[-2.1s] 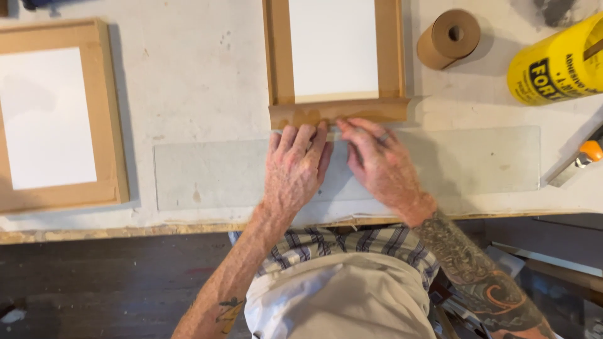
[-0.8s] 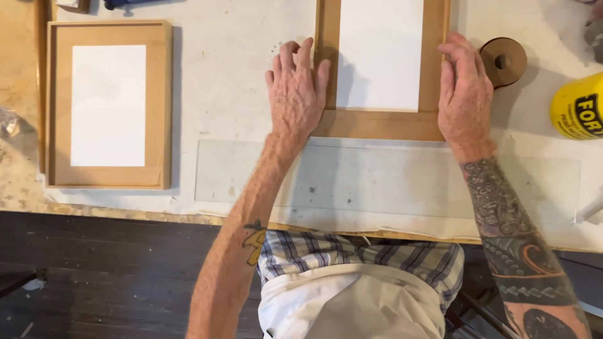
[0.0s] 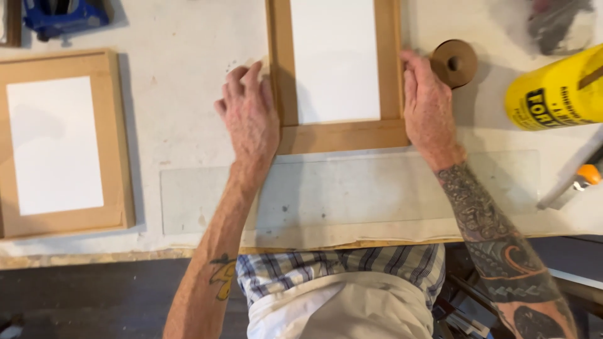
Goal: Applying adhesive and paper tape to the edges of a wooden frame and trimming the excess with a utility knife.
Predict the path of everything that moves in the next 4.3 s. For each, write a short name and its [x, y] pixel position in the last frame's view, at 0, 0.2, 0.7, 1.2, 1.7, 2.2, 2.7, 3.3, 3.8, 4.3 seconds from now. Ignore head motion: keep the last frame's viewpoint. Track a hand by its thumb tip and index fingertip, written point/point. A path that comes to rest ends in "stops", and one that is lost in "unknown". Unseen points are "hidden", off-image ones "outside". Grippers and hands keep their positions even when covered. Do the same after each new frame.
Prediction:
black and orange utility knife: [586, 175] [586, 175] [586, 175] [586, 175] [586, 175] [586, 175] [421, 187] [272, 198] [263, 195] [263, 196]
brown paper tape strip: [343, 137] [343, 137] [343, 137] [343, 137] [343, 133] [359, 136] stops
left hand: [265, 80]/[260, 62] [272, 79]/[262, 62] [265, 80]/[260, 62] [271, 94]/[259, 72] [283, 181]/[277, 146] [278, 169]/[272, 153] [281, 159]/[273, 148] [284, 155]/[277, 141] [285, 152]/[279, 139] [283, 149]/[277, 139]
right hand: [410, 69]/[403, 52] [402, 70]/[401, 53] [410, 70]/[405, 48] [409, 87]/[405, 63] [301, 184]/[289, 150] [593, 161]/outside unknown

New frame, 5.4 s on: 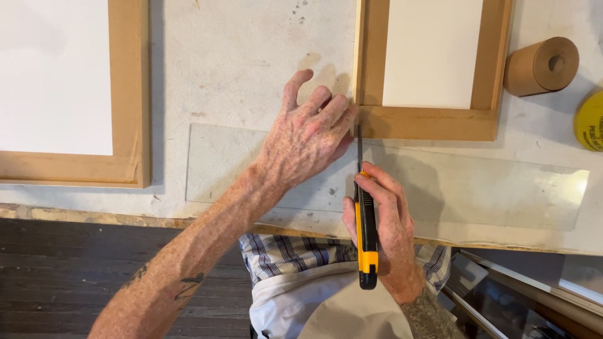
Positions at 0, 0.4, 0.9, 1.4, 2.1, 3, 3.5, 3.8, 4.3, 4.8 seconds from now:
black and orange utility knife: [366, 217] [497, 251] [549, 237] [533, 209] [526, 205] [508, 199] [512, 225] outside outside outside
brown paper tape strip: [429, 123] [429, 123] [429, 123] [429, 123] [429, 123] [429, 123] [429, 123] [429, 123] [429, 123] [409, 117]
left hand: [346, 125]/[347, 107] [355, 132]/[363, 101] [498, 95]/[492, 100] [488, 97]/[501, 95] [488, 88]/[501, 95] [495, 89]/[502, 91] [493, 92]/[497, 93] [520, 82]/[520, 90] [452, 123]/[460, 121] [346, 137]/[344, 130]
right hand: [348, 201]/[363, 180] [463, 233]/[490, 214] [502, 215]/[519, 201] [496, 197]/[506, 176] [494, 184]/[510, 166] [479, 182]/[505, 165] [482, 212]/[511, 191] outside outside [466, 145]/[475, 138]

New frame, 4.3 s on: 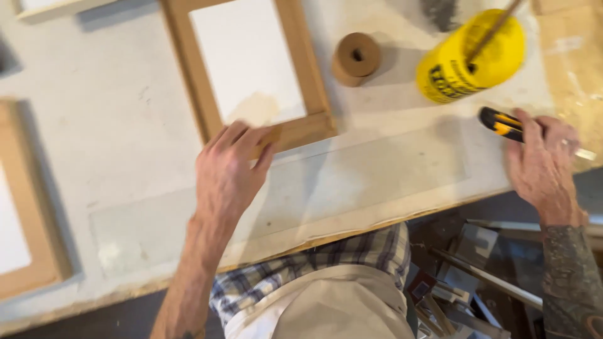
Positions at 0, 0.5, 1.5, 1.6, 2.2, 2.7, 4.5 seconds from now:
black and orange utility knife: [523, 132] [492, 130] stops
stained gray rag: [441, 13] [441, 13] [441, 13] [441, 13] [441, 13] [441, 13] outside
brown paper tape strip: [283, 137] [272, 138] [271, 135] [269, 137] [268, 143] [285, 139] [258, 152]
left hand: [269, 139]/[270, 137] [213, 177]/[206, 173] [208, 174]/[203, 169] [216, 175]/[211, 171] [210, 176]/[205, 165] [213, 176]/[206, 155] [240, 196]/[229, 184]
right hand: [513, 145]/[517, 112] [319, 145]/[322, 137] [252, 163]/[246, 157] [285, 158]/[280, 148] [314, 149]/[319, 140] [236, 176]/[232, 161] outside

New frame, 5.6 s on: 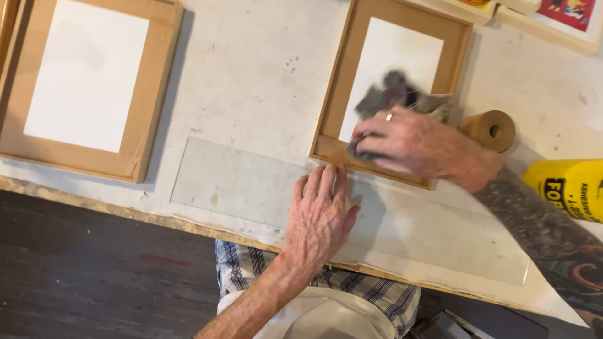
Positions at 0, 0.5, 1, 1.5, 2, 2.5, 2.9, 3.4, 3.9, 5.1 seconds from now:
stained gray rag: [398, 105] [379, 104] [380, 84] [372, 83] [364, 95] [424, 116] [444, 119] [437, 121] [438, 125] hidden
left hand: [354, 208]/[342, 170] [352, 204]/[337, 167] [348, 208]/[338, 168] [351, 208]/[339, 168] [355, 210]/[339, 166] [354, 202]/[338, 166] [356, 201]/[339, 166] [360, 201]/[339, 166] [358, 197]/[339, 167] [398, 172]/[408, 170]
right hand: [371, 160]/[363, 151] [338, 154]/[326, 149] [346, 124]/[337, 123] [341, 128]/[335, 127] [334, 146]/[322, 148] [417, 161]/[392, 172] [439, 167]/[425, 178] [453, 180]/[425, 180] [449, 179]/[424, 181] unknown

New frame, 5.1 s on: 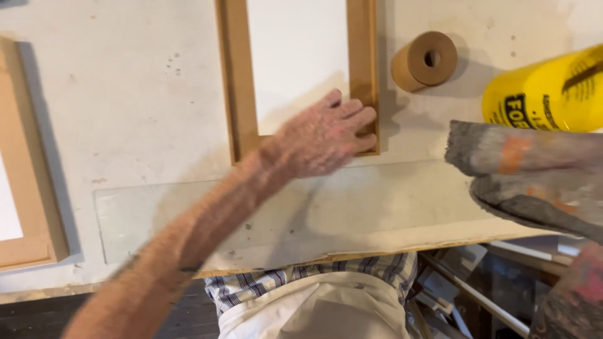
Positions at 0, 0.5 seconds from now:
left hand: [346, 149]/[356, 142] [270, 158]/[263, 140]

